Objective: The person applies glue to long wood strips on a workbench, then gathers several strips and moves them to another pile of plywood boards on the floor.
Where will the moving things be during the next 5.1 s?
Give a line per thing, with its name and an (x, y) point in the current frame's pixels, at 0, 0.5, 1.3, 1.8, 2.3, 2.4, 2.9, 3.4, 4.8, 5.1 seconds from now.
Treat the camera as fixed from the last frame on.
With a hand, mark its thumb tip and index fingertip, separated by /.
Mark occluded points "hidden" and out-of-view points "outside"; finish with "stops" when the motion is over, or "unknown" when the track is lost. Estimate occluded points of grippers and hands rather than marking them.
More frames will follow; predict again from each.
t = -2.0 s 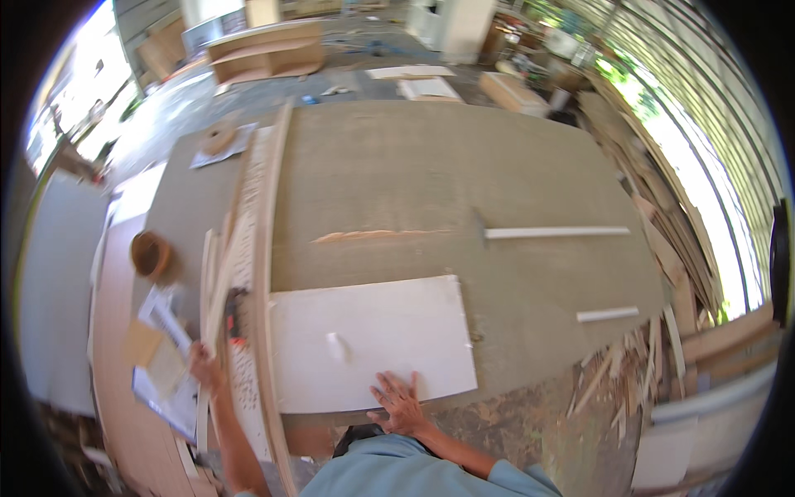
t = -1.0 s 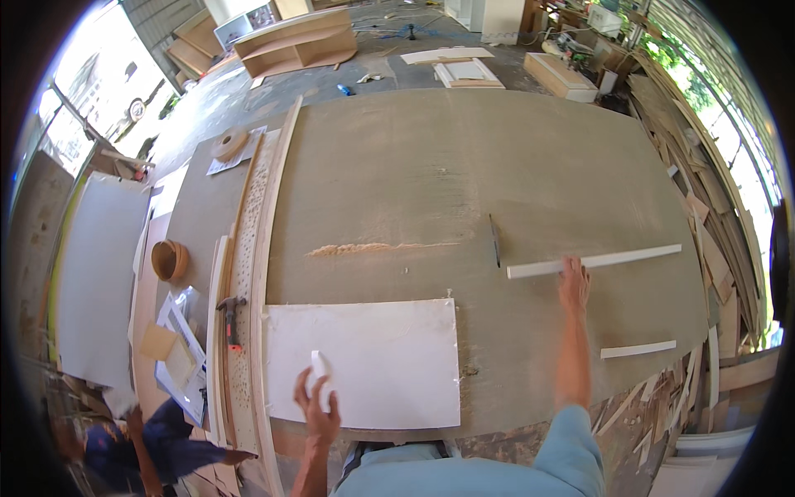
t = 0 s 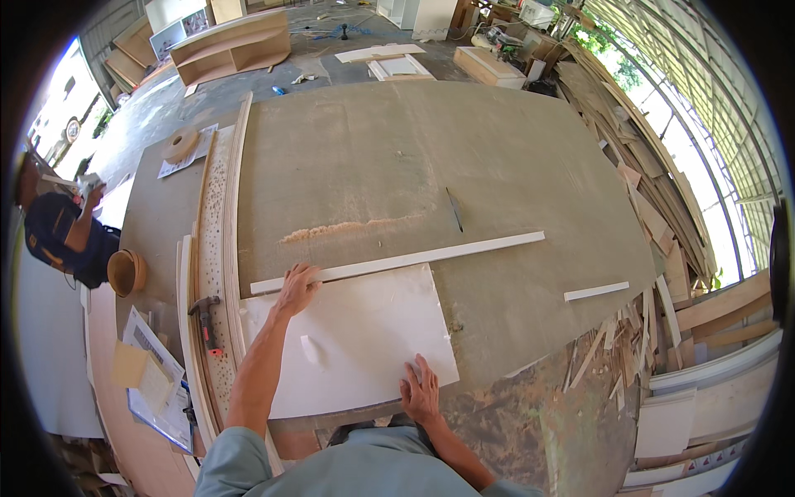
white rectangular board: (350, 343) (351, 344) (348, 344) (348, 344) (349, 339) (347, 335) (343, 318) (345, 311) (349, 342) (347, 338)
white-faced wood strip: (400, 261) (387, 265) (376, 270) (380, 265) (375, 258) (375, 254) (372, 238) (384, 234) (303, 300) (196, 299)
left hand: (318, 285)/(317, 270) (295, 288)/(298, 279) (352, 273)/(351, 272) (345, 276)/(343, 275) (345, 270)/(342, 269) (344, 266)/(340, 265) (340, 251)/(337, 252) (338, 245)/(334, 244) (327, 292)/(328, 282) (200, 344)/(197, 338)
right hand: (403, 381)/(408, 363) (395, 384)/(402, 363) (354, 411)/(353, 387) (349, 415)/(349, 390) (349, 412)/(347, 383) (347, 408)/(346, 379) (341, 395)/(339, 368) (337, 387)/(335, 363) (355, 406)/(354, 384) (353, 406)/(352, 383)

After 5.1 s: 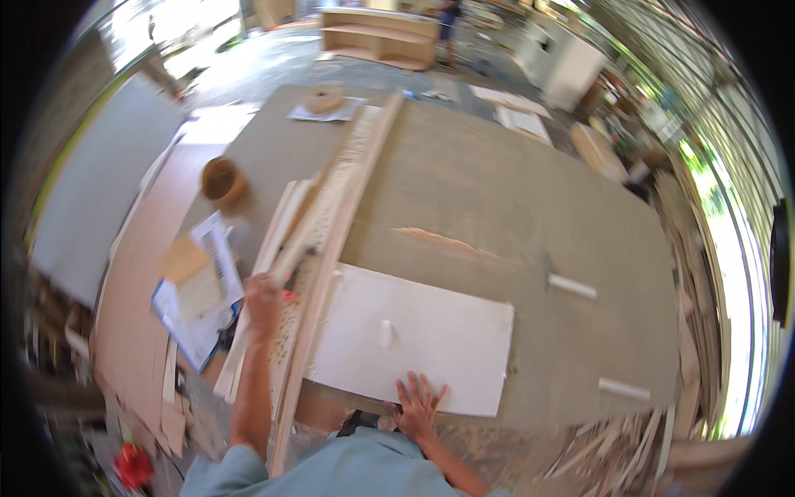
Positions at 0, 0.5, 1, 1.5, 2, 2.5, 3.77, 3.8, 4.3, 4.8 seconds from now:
white rectangular board: (412, 342) (418, 344) (418, 344) (418, 344) (401, 355) (407, 350) (428, 366) (431, 370) (439, 375) (439, 375)
white-faced wood strip: (298, 242) (241, 288) (235, 303) stops
short white wood offcut: (624, 389) (624, 389) (624, 389) (635, 390) (592, 446) hidden hidden hidden hidden hidden
short white wood offcut: (573, 286) (573, 286) (561, 283) (618, 380) (583, 449) hidden hidden hidden hidden hidden
long wood strip: (330, 255) (330, 255) (330, 255) (330, 255) (330, 255) (330, 255) (330, 255) (330, 255) (330, 255) (328, 281)
left hand: (272, 284)/(272, 278) (258, 330)/(243, 320) (318, 393)/(308, 384) (324, 382)/(311, 376) (351, 396)/(328, 392) (340, 388)/(317, 381) (258, 357)/(245, 344) stops
right hand: (389, 405)/(399, 383) (499, 372)/(504, 366) (570, 296)/(574, 285) (601, 374)/(610, 387) (567, 447)/(559, 451) (578, 452)/(571, 455) (439, 330)/(457, 311) (443, 333)/(461, 314) (314, 347)/(327, 325) (302, 344)/(327, 331)

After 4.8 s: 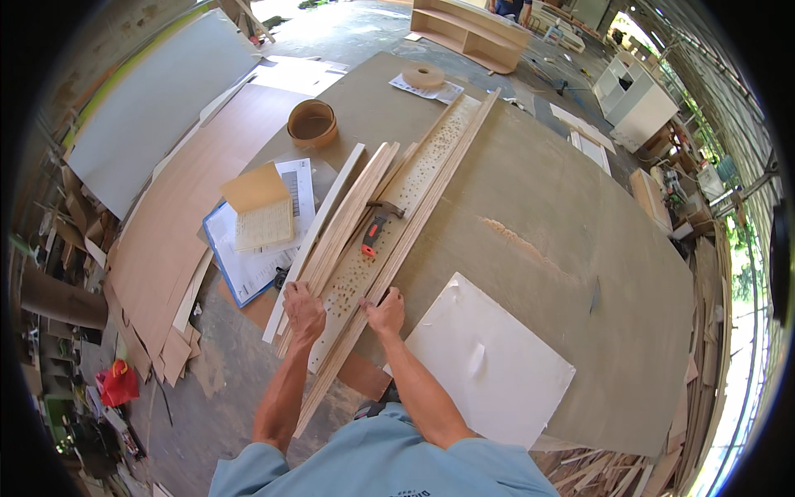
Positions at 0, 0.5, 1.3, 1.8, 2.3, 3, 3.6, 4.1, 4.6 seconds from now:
long wood strip: (407, 246) (409, 248) (457, 293) (565, 380) (570, 387) (574, 408) (567, 420) (567, 430) (572, 431)
long wood strip: (412, 248) (417, 251) (477, 287) (560, 377) (567, 389) (573, 410) (566, 422) (567, 432) (570, 435)
left hand: (316, 300)/(305, 286) (316, 340)/(303, 323) (364, 315)/(351, 297) (419, 439)/(401, 420) (538, 389)/(522, 369) (471, 363)/(469, 355) (463, 357)/(461, 363) (456, 388)/(456, 391) (489, 369)/(486, 374)
right hand: (361, 300)/(389, 294) (379, 293)/(399, 289) (424, 324)/(436, 319) (548, 367)/(563, 348) (616, 388)/(608, 389) (607, 404)/(599, 411) (599, 412)/(593, 417) (609, 422)/(604, 423) (610, 427)/(604, 426)

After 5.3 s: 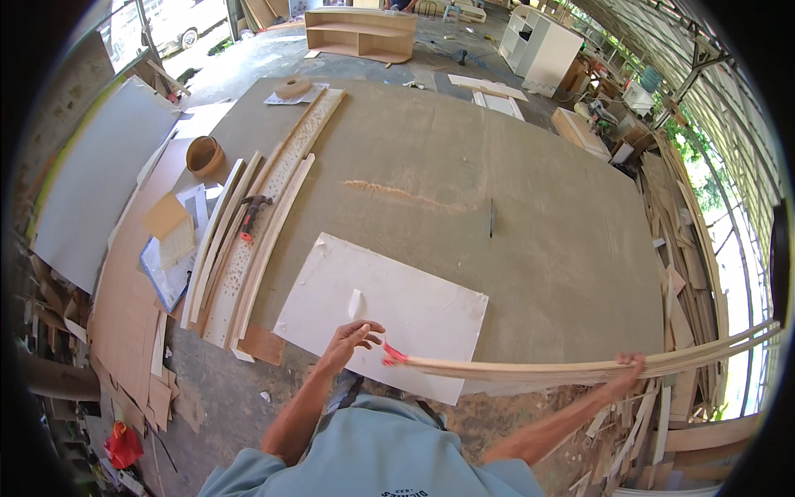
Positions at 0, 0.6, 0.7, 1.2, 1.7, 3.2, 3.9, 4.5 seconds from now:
white rectangular board: (383, 316) (383, 316) (383, 316) (383, 316) (383, 316) (384, 331) stops
long wood strip: (590, 369) (545, 156) (421, 222) (426, 312) (443, 317) (461, 275) (465, 258) (460, 257)
long wood strip: (590, 378) (548, 163) (427, 229) (430, 317) (446, 321) (459, 273) stops
left hand: (367, 326)/(376, 327) (336, 171)/(382, 144) (303, 182)/(361, 156) (380, 282)/(389, 290) (438, 308)/(440, 311) (350, 246)/(346, 230) (351, 229)/(350, 219) (346, 242)/(346, 231)
right hand: (641, 354)/(638, 356) (599, 351)/(614, 336) (561, 359)/(568, 343) (558, 351)/(557, 346) (484, 332)/(487, 304) (493, 354)/(507, 351) (488, 354)/(500, 350) (490, 301)/(502, 298)

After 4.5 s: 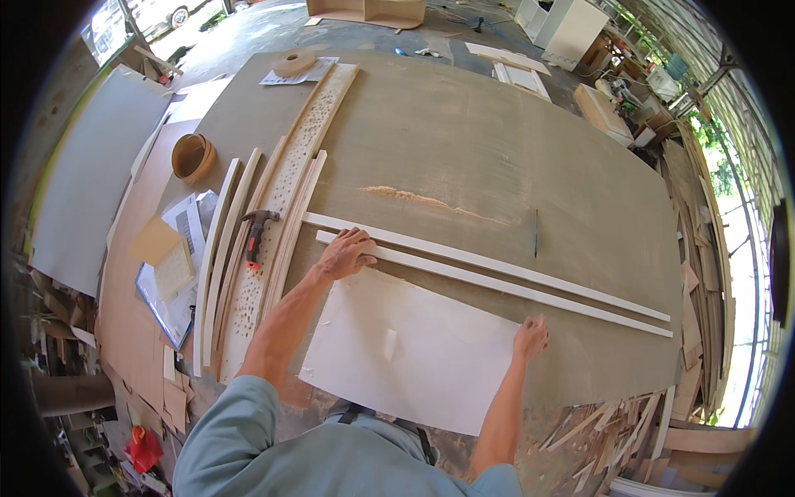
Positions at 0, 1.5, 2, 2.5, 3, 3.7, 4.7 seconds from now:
white rectangular board: (412, 350) (414, 345) (414, 345) (414, 345) (414, 345) (419, 339) (404, 329)
long wood strip: (499, 286) (492, 305) (491, 283) (483, 274) (482, 275) stops
left hand: (371, 260)/(370, 247) (312, 272)/(312, 279) (323, 296)/(321, 281) (356, 248)/(350, 220) (346, 250)/(345, 223) (354, 249)/(343, 230) (355, 251)/(347, 229)
right hand: (526, 320)/(537, 315) (481, 312)/(488, 297) (445, 285)/(442, 269) (432, 265)/(429, 256) (487, 348)/(508, 347) (508, 394)/(516, 402) (478, 375)/(492, 386)

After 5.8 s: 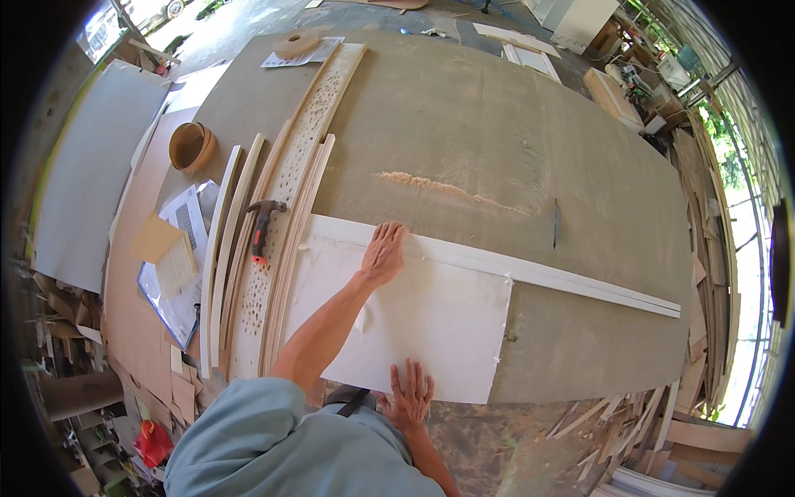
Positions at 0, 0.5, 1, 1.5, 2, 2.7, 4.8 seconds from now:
white rectangular board: (397, 321) (402, 319) (402, 305) (404, 300) (403, 296) (405, 288) (399, 309)
long wood strip: (499, 261) (494, 253) (499, 233) (501, 227) (503, 225) (508, 217) (281, 191)
long wood strip: (497, 270) (491, 261) (497, 242) (499, 235) (501, 231) (505, 225) (294, 196)
left hand: (407, 246)/(409, 232) (417, 245)/(416, 229) (420, 223)/(418, 208) (420, 217)/(418, 202) (420, 213)/(418, 197) (420, 205)/(420, 188) (253, 266)/(241, 245)
right hand: (376, 392)/(396, 368) (371, 387)/(389, 362) (374, 370)/(393, 337) (375, 362)/(393, 331) (375, 358)/(394, 328) (377, 349)/(396, 318) (377, 382)/(390, 355)

